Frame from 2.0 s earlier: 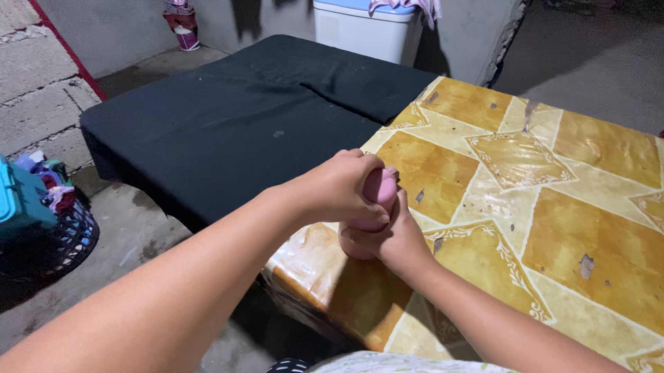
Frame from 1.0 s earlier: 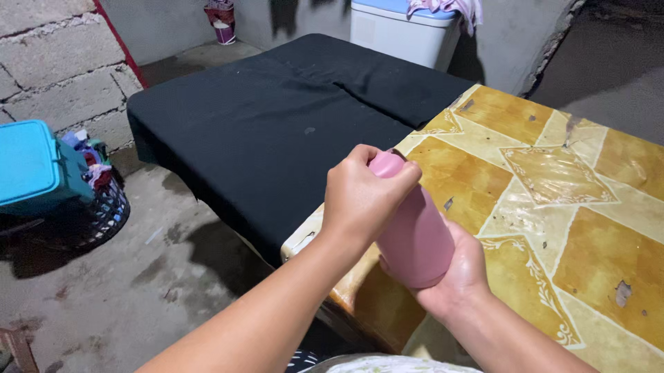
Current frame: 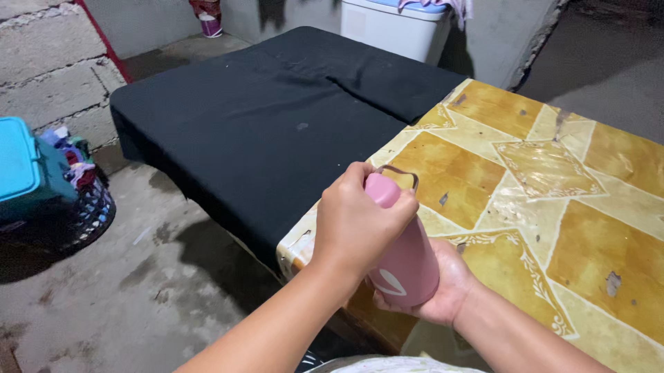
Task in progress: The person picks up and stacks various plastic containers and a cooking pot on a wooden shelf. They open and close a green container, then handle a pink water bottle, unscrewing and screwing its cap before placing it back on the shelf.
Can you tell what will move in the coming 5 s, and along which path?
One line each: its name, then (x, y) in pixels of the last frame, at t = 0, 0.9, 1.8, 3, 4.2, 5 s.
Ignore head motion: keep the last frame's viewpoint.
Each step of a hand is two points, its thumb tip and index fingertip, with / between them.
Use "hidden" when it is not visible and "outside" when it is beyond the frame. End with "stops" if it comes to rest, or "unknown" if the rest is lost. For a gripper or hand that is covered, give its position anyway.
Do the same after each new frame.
small pink water bottle: (403, 249) (434, 208) (253, 209) outside outside outside
left hand: (409, 194)/(379, 179) (461, 255)/(411, 178) (304, 234)/(252, 181) outside outside outside
right hand: (405, 234)/(378, 241) (446, 208)/(410, 204) (313, 196)/(310, 175) outside outside outside

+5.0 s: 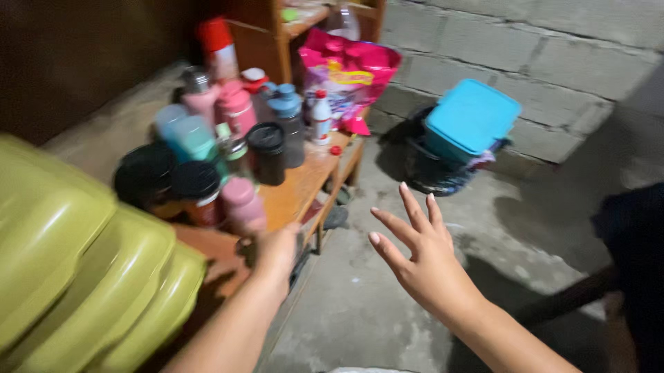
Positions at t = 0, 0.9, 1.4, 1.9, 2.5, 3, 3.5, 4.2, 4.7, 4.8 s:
left hand: (299, 228)/(270, 227) outside unknown
right hand: (375, 243)/(373, 213) outside unknown

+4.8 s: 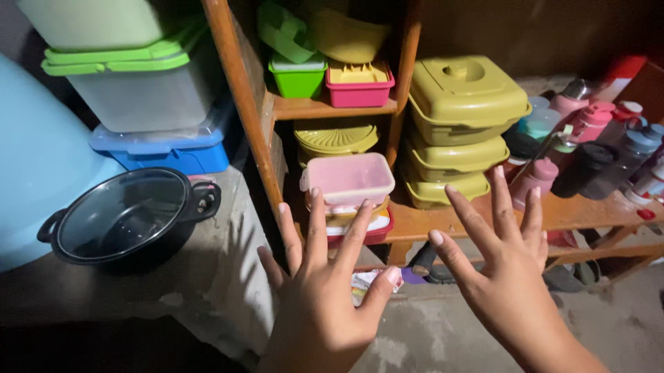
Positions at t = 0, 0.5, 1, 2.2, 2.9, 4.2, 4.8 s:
left hand: (397, 275)/(370, 202) (397, 270)/(368, 206) (394, 252)/(364, 180) (396, 216)/(393, 143) (394, 228)/(389, 136) (392, 222)/(387, 155) (391, 224)/(389, 156)
right hand: (432, 247)/(446, 195) (438, 259)/(457, 203) (406, 240)/(443, 174) (433, 214)/(455, 148) (428, 223)/(467, 142) (434, 226)/(463, 154) (433, 228)/(459, 158)

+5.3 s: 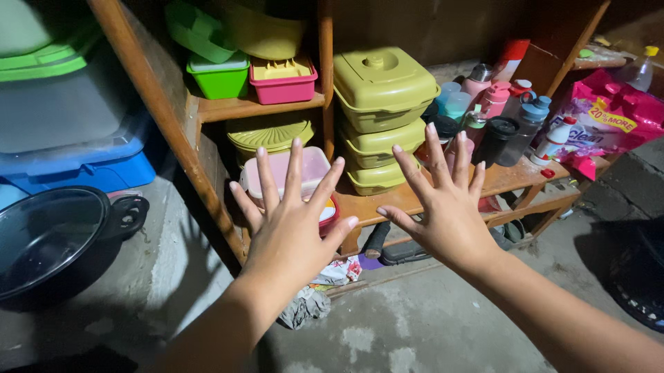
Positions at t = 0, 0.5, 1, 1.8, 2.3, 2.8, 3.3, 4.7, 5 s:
large olive-green lidded container: (384, 87) (384, 87) (384, 87) (384, 87) (384, 87) (366, 58) (375, 50) outside outside
left hand: (355, 223)/(340, 161) (357, 225)/(349, 161) (429, 212)/(431, 146) (481, 198)/(484, 138) (427, 160)/(423, 107) (371, 102)/(362, 65) (383, 106)/(377, 75) outside outside
right hand: (380, 215)/(395, 150) (386, 217)/(400, 152) (455, 213)/(482, 149) (493, 203)/(525, 147) (447, 169)/(470, 128) (392, 109)/(385, 118) (405, 108)/(399, 105) outside outside

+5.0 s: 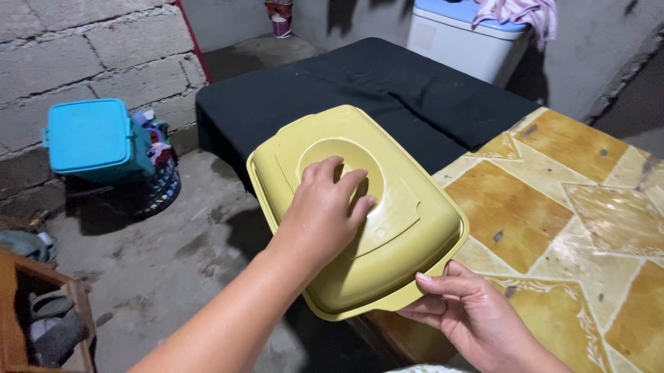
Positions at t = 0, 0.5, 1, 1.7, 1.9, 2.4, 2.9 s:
large olive-green lidded container: (357, 210) (214, 222) outside hidden hidden hidden hidden
left hand: (373, 202)/(365, 174) (272, 231)/(204, 181) (119, 286)/outside unknown
right hand: (426, 275)/(417, 268) (326, 253)/(319, 250) (191, 271)/(180, 278) outside outside unknown

